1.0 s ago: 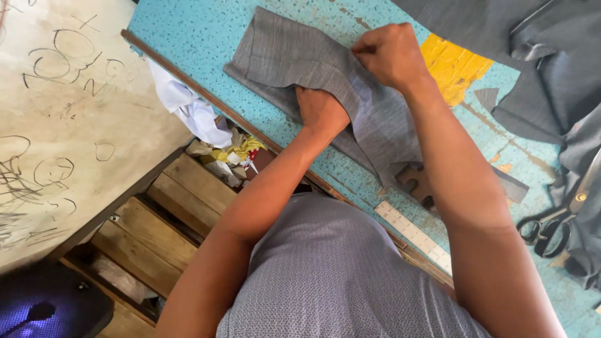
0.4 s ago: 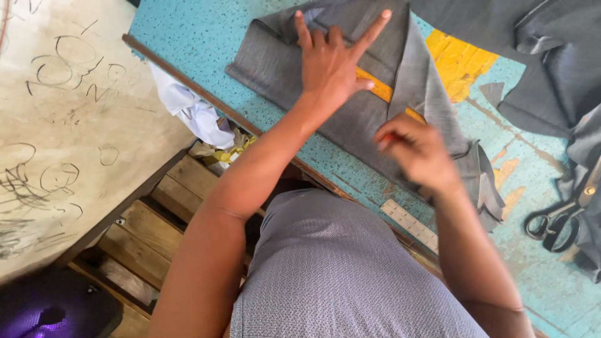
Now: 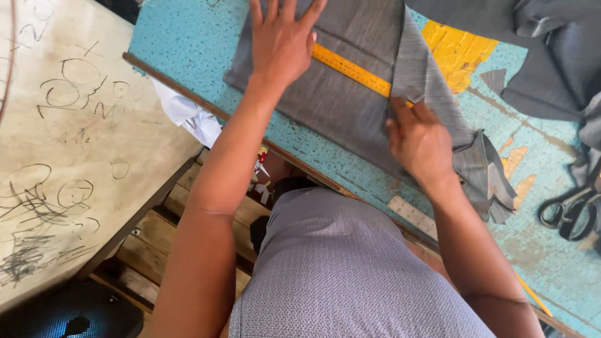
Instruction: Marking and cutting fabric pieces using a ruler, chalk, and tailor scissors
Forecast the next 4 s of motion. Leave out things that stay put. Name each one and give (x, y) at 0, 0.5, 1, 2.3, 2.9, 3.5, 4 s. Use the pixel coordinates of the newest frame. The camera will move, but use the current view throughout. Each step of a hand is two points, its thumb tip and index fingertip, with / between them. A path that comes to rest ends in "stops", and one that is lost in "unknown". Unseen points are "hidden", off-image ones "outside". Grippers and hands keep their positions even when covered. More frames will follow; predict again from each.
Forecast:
orange ruler: (346, 67) (322, 68) (309, 59) stops
red tailor's chalk: (400, 131) (415, 124) (409, 132) hidden (431, 65) (431, 34) hidden
left hand: (316, 27)/outside (329, 85)/(315, 61) (322, 72)/(283, 43) (325, 70)/(283, 42) (332, 72)/(281, 44) stops
right hand: (391, 125)/(394, 102) (395, 116)/(406, 102) (390, 122)/(396, 106) (369, 123)/(376, 94) (403, 61)/(413, 41) (406, 31)/(418, 13) (398, 27)/(423, 9)

